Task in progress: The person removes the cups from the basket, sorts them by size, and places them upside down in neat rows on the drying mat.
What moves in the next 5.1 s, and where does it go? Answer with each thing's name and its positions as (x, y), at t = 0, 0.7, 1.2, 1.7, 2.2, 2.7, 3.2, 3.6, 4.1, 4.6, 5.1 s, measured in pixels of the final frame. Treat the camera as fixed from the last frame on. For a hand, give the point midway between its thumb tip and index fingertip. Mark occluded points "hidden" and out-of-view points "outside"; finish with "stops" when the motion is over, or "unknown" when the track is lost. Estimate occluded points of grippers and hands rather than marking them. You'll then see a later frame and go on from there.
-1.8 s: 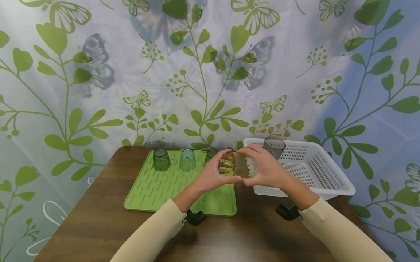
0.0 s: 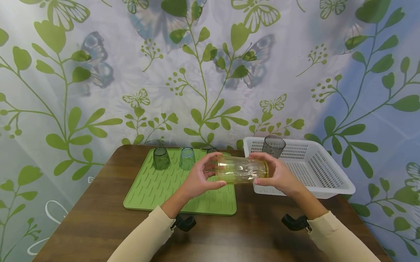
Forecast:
tall yellow translucent cup: (240, 170) (238, 171) (235, 173) (230, 172) (219, 173) (211, 175) (200, 173) (197, 171) (193, 168) (188, 164) (181, 166)
left hand: (228, 168) (226, 169) (222, 169) (212, 171) (196, 176) (166, 183) (147, 189) (142, 191) (140, 194) stops
right hand: (254, 168) (254, 171) (250, 172) (245, 172) (235, 173) (227, 173) (217, 170) (212, 167) (208, 163) (201, 159) (192, 157)

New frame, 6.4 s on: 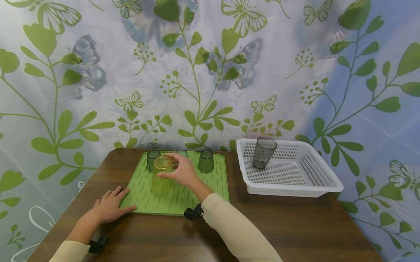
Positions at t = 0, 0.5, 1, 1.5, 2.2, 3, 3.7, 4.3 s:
right hand: (163, 165) (160, 166) (159, 166) (160, 166) (162, 166) (188, 163) (219, 155) (239, 151)

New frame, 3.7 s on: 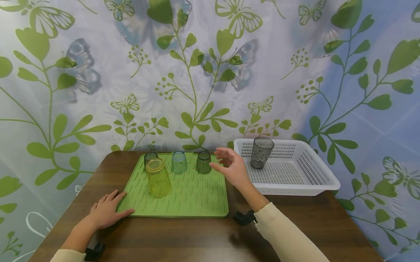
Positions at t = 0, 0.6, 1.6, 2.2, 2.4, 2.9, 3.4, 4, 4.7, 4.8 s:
left hand: (132, 201) (131, 202) (129, 204) (136, 205) (141, 205) (151, 206) (166, 203) (182, 195) (191, 185) (192, 184)
right hand: (216, 157) (236, 153) (265, 146) (272, 143) (273, 142) (276, 141) (275, 142) (272, 145) (268, 150) (268, 150)

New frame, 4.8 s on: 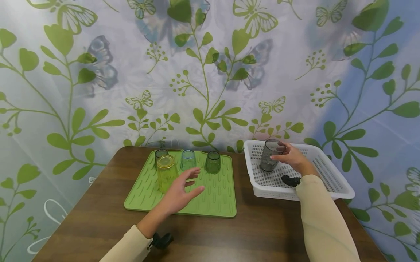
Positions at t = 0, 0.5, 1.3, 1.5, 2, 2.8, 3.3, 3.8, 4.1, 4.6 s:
tall smoky gray translucent cup: (271, 155) (271, 155) (272, 150) (271, 148) (269, 146) (258, 151) (251, 154) (243, 155) (240, 156) (238, 157)
left hand: (206, 178) (210, 173) (214, 165) (216, 163) (220, 161) (227, 158) (236, 155) (240, 154) stops
right hand: (278, 149) (276, 152) (277, 146) (276, 144) (272, 143) (260, 149) (253, 153) (245, 158) (243, 159) (240, 160)

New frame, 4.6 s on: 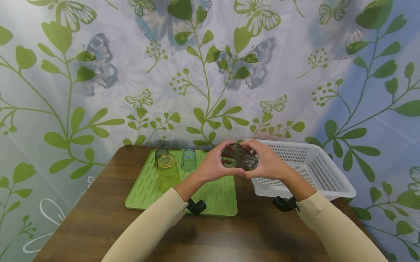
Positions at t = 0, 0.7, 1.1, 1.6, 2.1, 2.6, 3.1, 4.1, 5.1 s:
tall smoky gray translucent cup: (240, 157) (240, 158) (239, 159) (237, 162) (234, 169) (232, 171) (233, 171) (234, 168) (230, 166)
left hand: (242, 156) (241, 157) (236, 156) (229, 160) (224, 166) (221, 168) (218, 167) (184, 170) (145, 179)
right hand: (242, 159) (243, 161) (250, 159) (253, 162) (250, 171) (246, 173) (247, 173) (248, 170) (247, 165)

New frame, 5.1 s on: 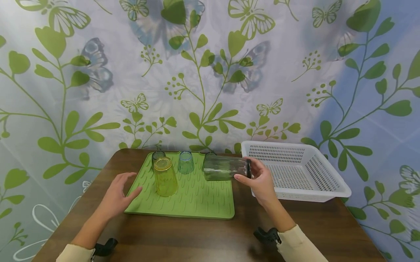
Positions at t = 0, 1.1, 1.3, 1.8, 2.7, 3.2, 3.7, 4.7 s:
tall smoky gray translucent cup: (226, 168) (216, 168) (215, 167) (212, 165) (205, 168) (202, 170) (202, 171) (203, 174)
left hand: (141, 182) (141, 195) (140, 196) unknown
right hand: (243, 167) (229, 164) (228, 163) (225, 161) (214, 162) (209, 162) (205, 162) (204, 165)

